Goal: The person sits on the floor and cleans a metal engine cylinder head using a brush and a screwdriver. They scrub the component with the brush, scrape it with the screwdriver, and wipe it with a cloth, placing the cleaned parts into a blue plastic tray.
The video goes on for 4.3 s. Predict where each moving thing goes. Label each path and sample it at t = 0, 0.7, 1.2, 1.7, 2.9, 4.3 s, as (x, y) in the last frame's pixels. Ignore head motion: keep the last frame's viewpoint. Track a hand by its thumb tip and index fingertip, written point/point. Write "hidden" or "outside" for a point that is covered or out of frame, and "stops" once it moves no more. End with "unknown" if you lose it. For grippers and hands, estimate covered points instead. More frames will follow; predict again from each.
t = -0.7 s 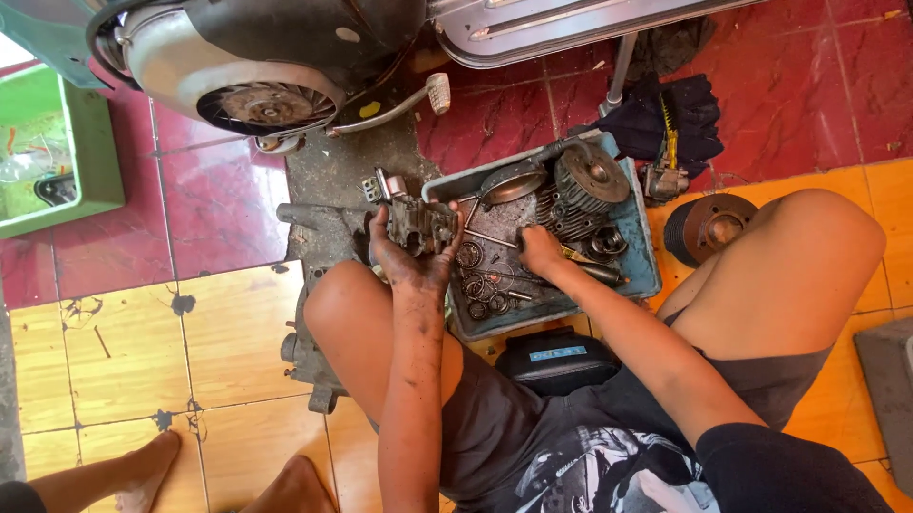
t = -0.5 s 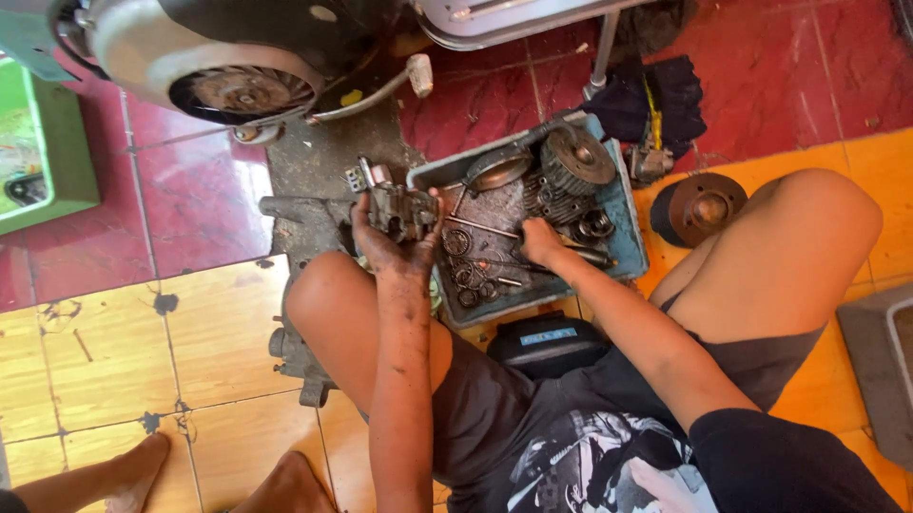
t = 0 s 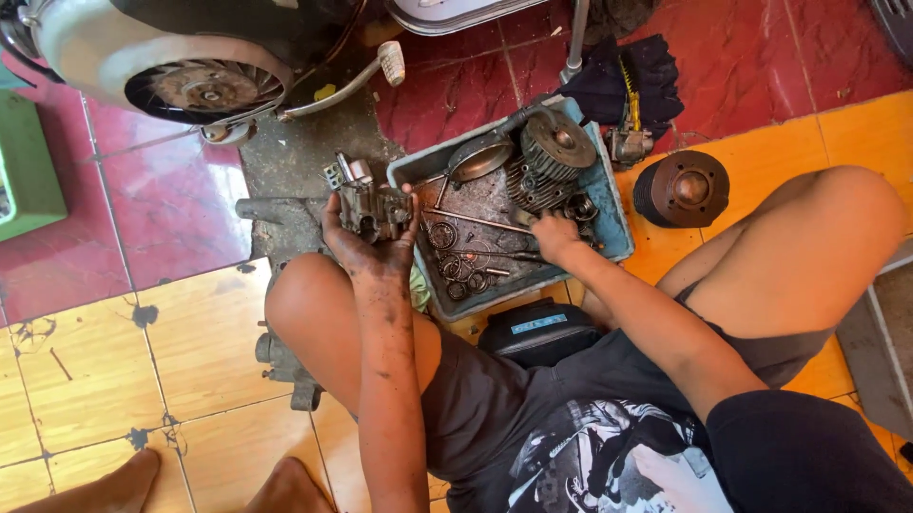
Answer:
grimy metal carburetor body: (375, 209) (385, 212) (407, 206) (406, 201) (445, 203) (427, 192)
paintbrush with yellow band: (549, 228) (524, 212) (505, 193) (499, 169) (554, 193) (583, 89)
left hand: (333, 191)/(368, 185) (336, 189)/(378, 183) (363, 183)/(396, 180) (379, 176)/(399, 185) (421, 181)/(445, 166) (376, 175)/(434, 157)
right hand: (544, 243)/(535, 225) (526, 223)/(530, 211) (534, 218)/(523, 205) (540, 213)/(527, 198) (593, 236)/(558, 209) (599, 111)/(593, 107)

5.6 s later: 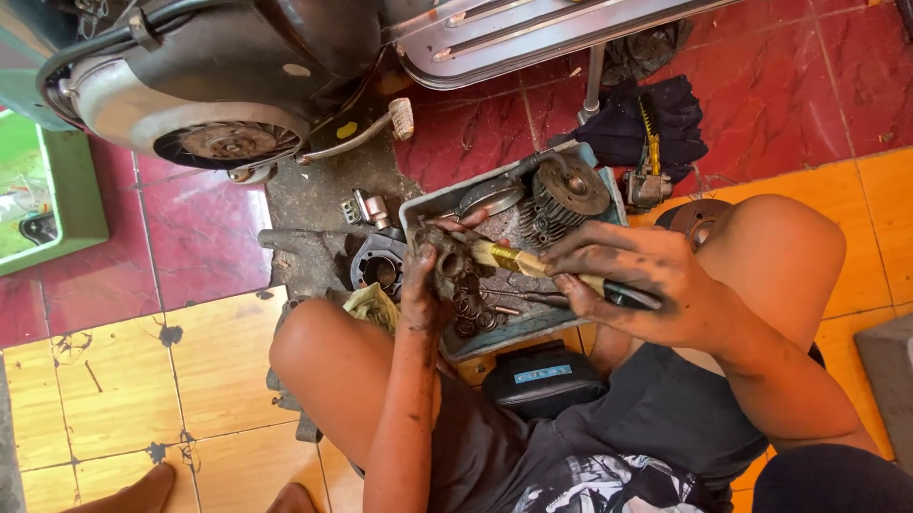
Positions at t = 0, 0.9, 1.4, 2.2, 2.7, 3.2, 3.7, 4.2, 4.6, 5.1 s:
grimy metal carburetor body: (448, 261) (443, 247) (439, 255) (452, 252) (457, 231) (451, 241) (467, 241) (468, 248) (481, 262) (481, 276)
paintbrush with yellow band: (553, 272) (547, 278) (549, 270) (541, 256) (537, 293) (530, 271) (548, 241) (542, 263) (566, 215) (585, 297)
left hand: (424, 247)/(457, 229) (403, 232)/(450, 218) (396, 234)/(444, 222) (413, 229)/(458, 224) (427, 228)/(450, 211) (402, 227)/(459, 201) (420, 232)/(442, 214) (437, 228)/(450, 210) (450, 242)/(463, 218) (444, 238)/(466, 220)
right hand: (559, 297)/(549, 287) (577, 286)/(556, 272) (556, 293)/(546, 294) (545, 297)/(538, 287) (545, 319)/(543, 313) (543, 304)/(541, 304) (543, 291)/(547, 284) (543, 285)/(543, 287) (560, 227)/(561, 225) (570, 272)/(571, 275)

